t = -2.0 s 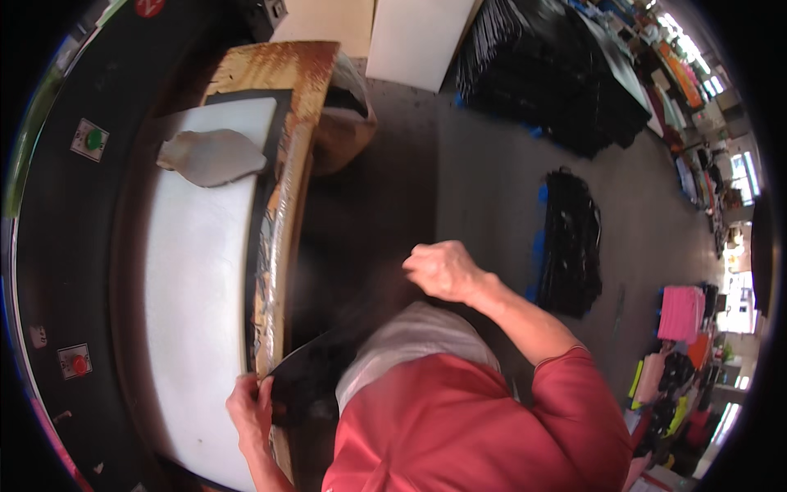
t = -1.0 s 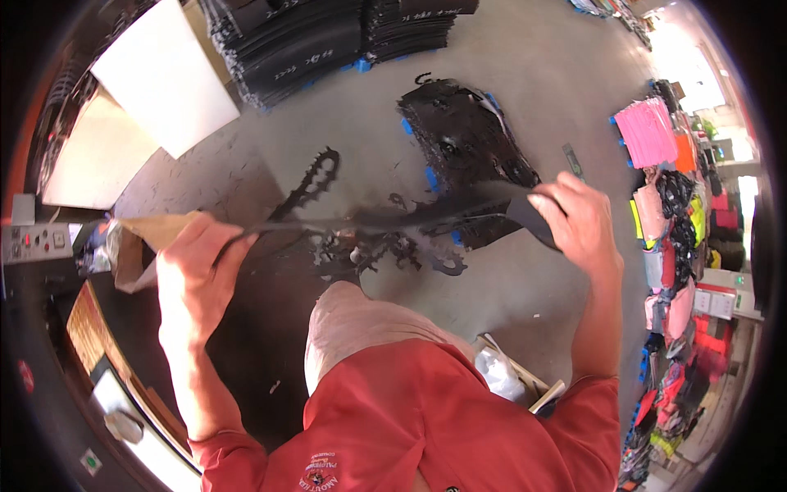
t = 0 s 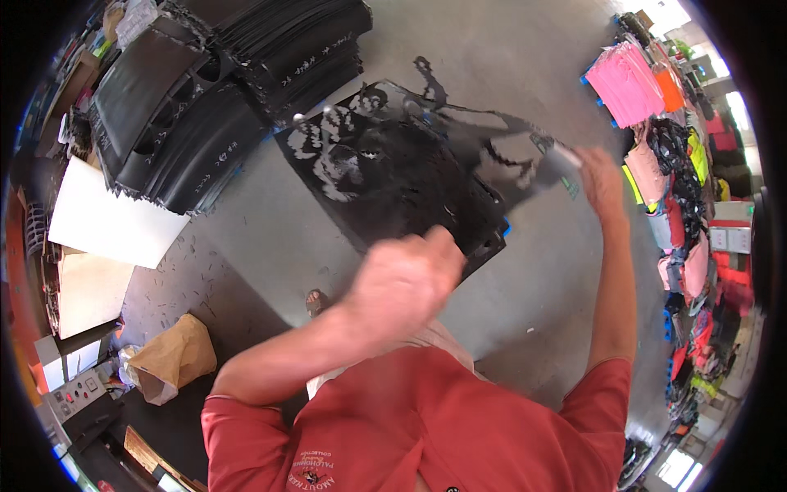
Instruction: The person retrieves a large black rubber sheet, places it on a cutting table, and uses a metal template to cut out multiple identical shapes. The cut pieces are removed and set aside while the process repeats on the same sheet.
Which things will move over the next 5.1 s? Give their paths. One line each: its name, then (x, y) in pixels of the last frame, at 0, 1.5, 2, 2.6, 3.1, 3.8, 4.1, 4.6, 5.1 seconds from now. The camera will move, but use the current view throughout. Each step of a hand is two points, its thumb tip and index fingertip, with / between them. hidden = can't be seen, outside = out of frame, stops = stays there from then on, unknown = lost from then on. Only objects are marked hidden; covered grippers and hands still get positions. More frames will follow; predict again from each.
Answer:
black rubber scrap sheet with cut-out holes: (412, 154) (353, 94) (353, 94) (353, 94) (353, 94) (353, 94) (353, 94) (353, 94) hidden
large black rubber sheet: (277, 18) (277, 18) (277, 18) (277, 18) outside (261, 7) outside outside (129, 78)
left hand: (432, 272)/(434, 274) (133, 190)/(140, 190) (148, 127)/(143, 122) (172, 93)/(167, 84) (164, 86)/(161, 79) (171, 95)/(166, 86) (174, 92)/(169, 84) (150, 67)/(163, 68) (120, 130)/(125, 129)
right hand: (584, 165)/(578, 151) (203, 114)/(205, 110) (257, 4)/outside (262, 4)/outside outside outside outside (156, 20)/(174, 15) (126, 77)/(131, 76)

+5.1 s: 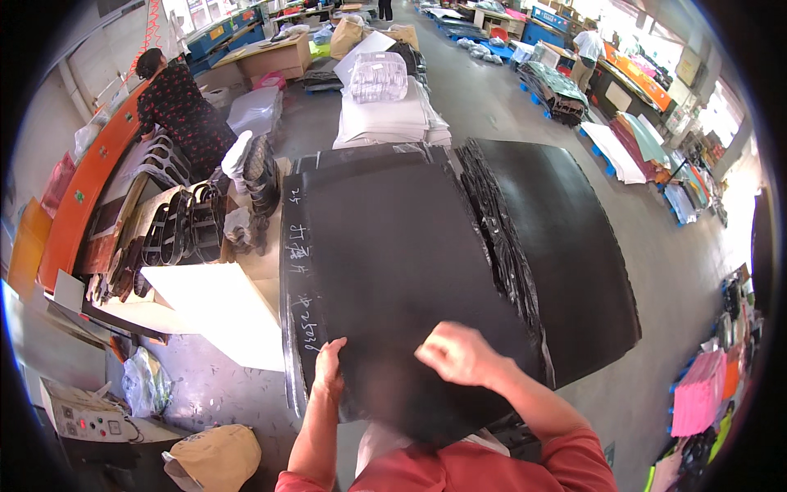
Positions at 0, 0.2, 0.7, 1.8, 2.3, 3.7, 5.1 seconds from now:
large black rubber sheet: (400, 289) (392, 302) (372, 332) (328, 476) outside hidden hidden
left hand: (341, 338)/(346, 336) (321, 339)/(326, 338) (318, 376)/(318, 362) outside outside unknown
right hand: (426, 352)/(432, 353) (476, 299)/(488, 288) (455, 318)/(475, 301) (401, 438)/(400, 420) (347, 459)/(356, 446) unknown

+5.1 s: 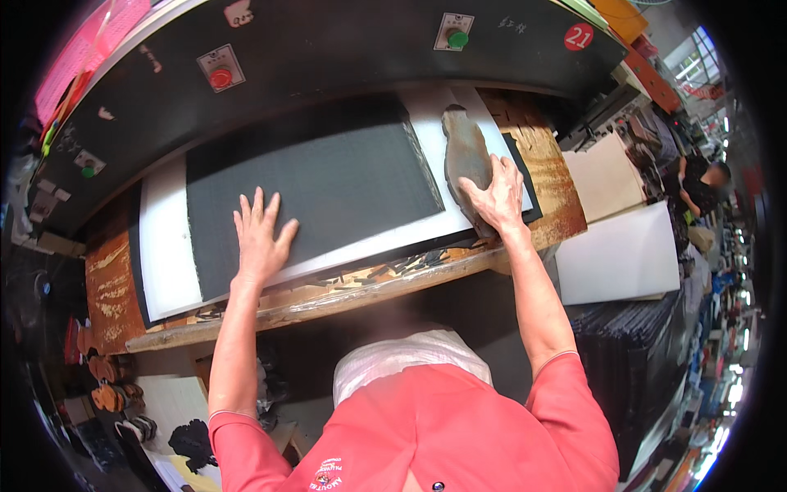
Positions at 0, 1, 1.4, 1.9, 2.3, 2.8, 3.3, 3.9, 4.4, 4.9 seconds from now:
large black rubber sheet: (314, 197) (335, 184) (327, 190) (340, 195) (340, 190) (321, 184) stops
sole-shaped metal cutting die: (467, 166) (507, 162) (512, 172) (512, 172) (509, 168) (516, 173) (463, 183) (355, 193) (325, 199) (292, 199)
left hand: (287, 222)/(270, 192) (323, 247)/(324, 210) (253, 229)/(228, 203) (270, 216)/(245, 188) (254, 236)/(235, 205) (244, 230)/(225, 208) (218, 256)/(210, 226) (200, 244)/(202, 218) (244, 256)/(229, 223) (236, 256)/(228, 226)
right hand: (464, 183)/(495, 155) (504, 196)/(516, 168) (432, 190)/(446, 180) (453, 196)/(465, 198) (509, 216)/(530, 177) (522, 214)/(526, 168) (488, 203)/(467, 175) (339, 258)/(327, 191) (291, 258)/(290, 193) (249, 239)/(246, 191)

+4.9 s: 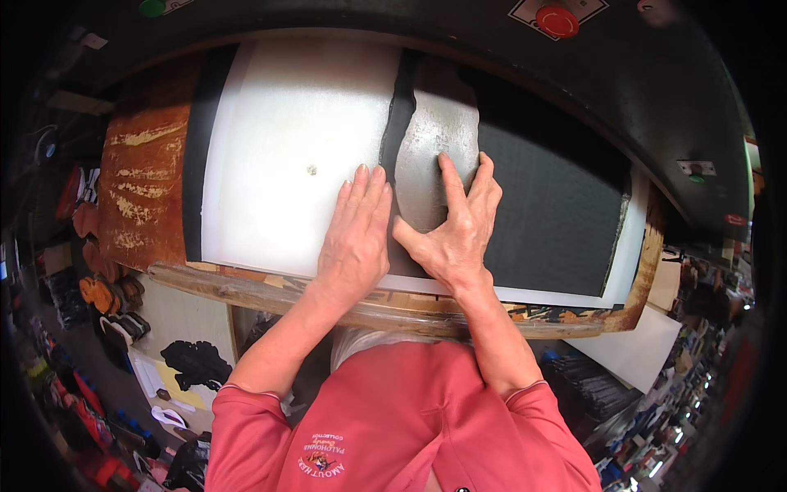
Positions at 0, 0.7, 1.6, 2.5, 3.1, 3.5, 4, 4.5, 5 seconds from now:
sole-shaped metal cutting die: (437, 154) (382, 174) (382, 174) (382, 174) (393, 229) (417, 253) (499, 276) (483, 266) (463, 249)
sliding wooden tray with white cutting board: (418, 191) (432, 199) (434, 180) (420, 234) (409, 305) stops
left hand: (375, 223)/(386, 183) (383, 284)/(391, 278) (418, 231)/(397, 247) (406, 324)/(393, 334) (353, 339)/(352, 320) (380, 352)/(371, 334) (401, 354)/(398, 335) (404, 359)/(404, 341) (399, 362)/(401, 348)
right hand: (409, 214)/(442, 156) (482, 210)/(514, 178) (561, 249)/(561, 258) (510, 313)/(517, 307) (368, 353)/(392, 317) (397, 382)/(425, 319) (489, 419)/(501, 338) (448, 363)/(481, 325) (440, 352)/(468, 325)

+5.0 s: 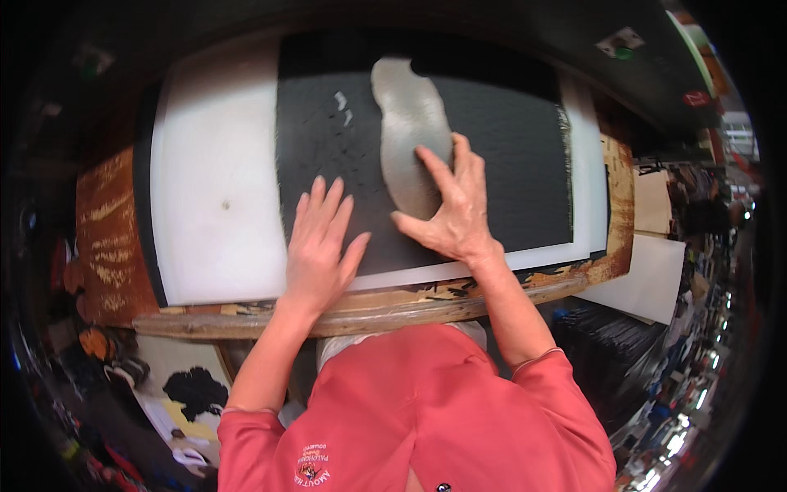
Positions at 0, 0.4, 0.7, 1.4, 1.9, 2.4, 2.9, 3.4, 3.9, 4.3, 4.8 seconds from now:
sole-shaped metal cutting die: (413, 138) (382, 143) (378, 163) (378, 163) (378, 163) (393, 200) (447, 253) (444, 250) (557, 229) (492, 222) (469, 218)
sliding wooden tray with white cutting board: (375, 178) (395, 186) (386, 197) (376, 190) (375, 194) (378, 254) stops
left hand: (357, 237)/(349, 199) (366, 300)/(365, 307) (354, 276)/(346, 291) (343, 253)/(329, 271) (351, 269)/(338, 285) (377, 339)/(373, 333) (393, 349)/(381, 337) (428, 356)/(428, 340) (426, 356)/(425, 337) (435, 343)/(439, 323) (431, 343)/(435, 327)
right hand: (406, 215)/(421, 153) (385, 212)/(410, 157) (620, 148)/(614, 154) (498, 224)/(500, 229) (499, 247)/(500, 250) (394, 302)/(419, 252) (435, 370)/(446, 304) (445, 368)/(450, 303) (533, 349)/(552, 284) (475, 331)/(506, 286) (464, 325)/(487, 291)

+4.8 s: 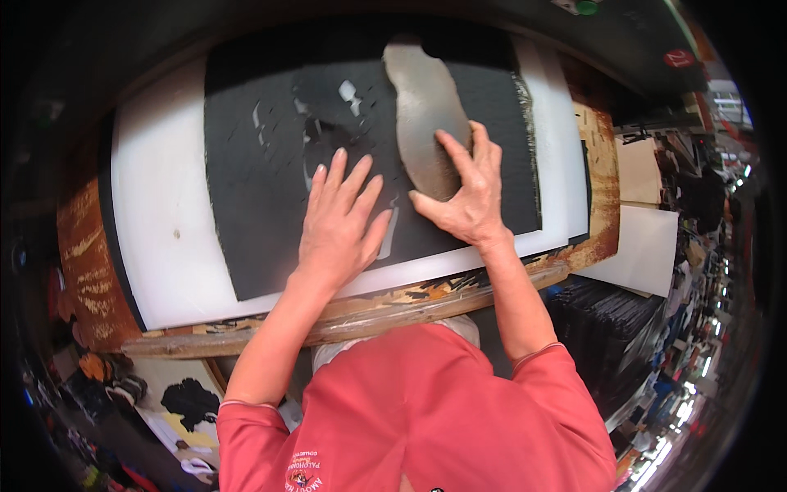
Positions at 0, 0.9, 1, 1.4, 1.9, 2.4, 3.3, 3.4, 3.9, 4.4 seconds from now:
sole-shaped metal cutting die: (429, 121) (401, 151) (401, 151) (401, 151) (401, 151) (401, 151) (459, 207) (453, 207) (501, 211) (625, 213)
sliding wooden tray with white cutting board: (344, 178) (350, 195) (348, 187) (350, 186) (350, 185) (357, 242) (387, 307) stops
left hand: (376, 213)/(377, 178) (356, 276)/(344, 291) (353, 269)/(339, 284) (350, 256)/(335, 274) (344, 255)/(328, 272) (374, 336)/(365, 352) (451, 352)/(442, 338) (456, 344)/(445, 338) (433, 336)/(423, 341) (434, 344)/(422, 336)
right hand: (420, 194)/(440, 136) (569, 130)/(583, 122) (532, 172)/(540, 170) (477, 222)/(482, 229) (474, 230)/(476, 233) (479, 292)/(486, 282) (472, 339)/(479, 270) (470, 338)/(477, 271) (537, 326)/(522, 269) (652, 340)/(644, 279)

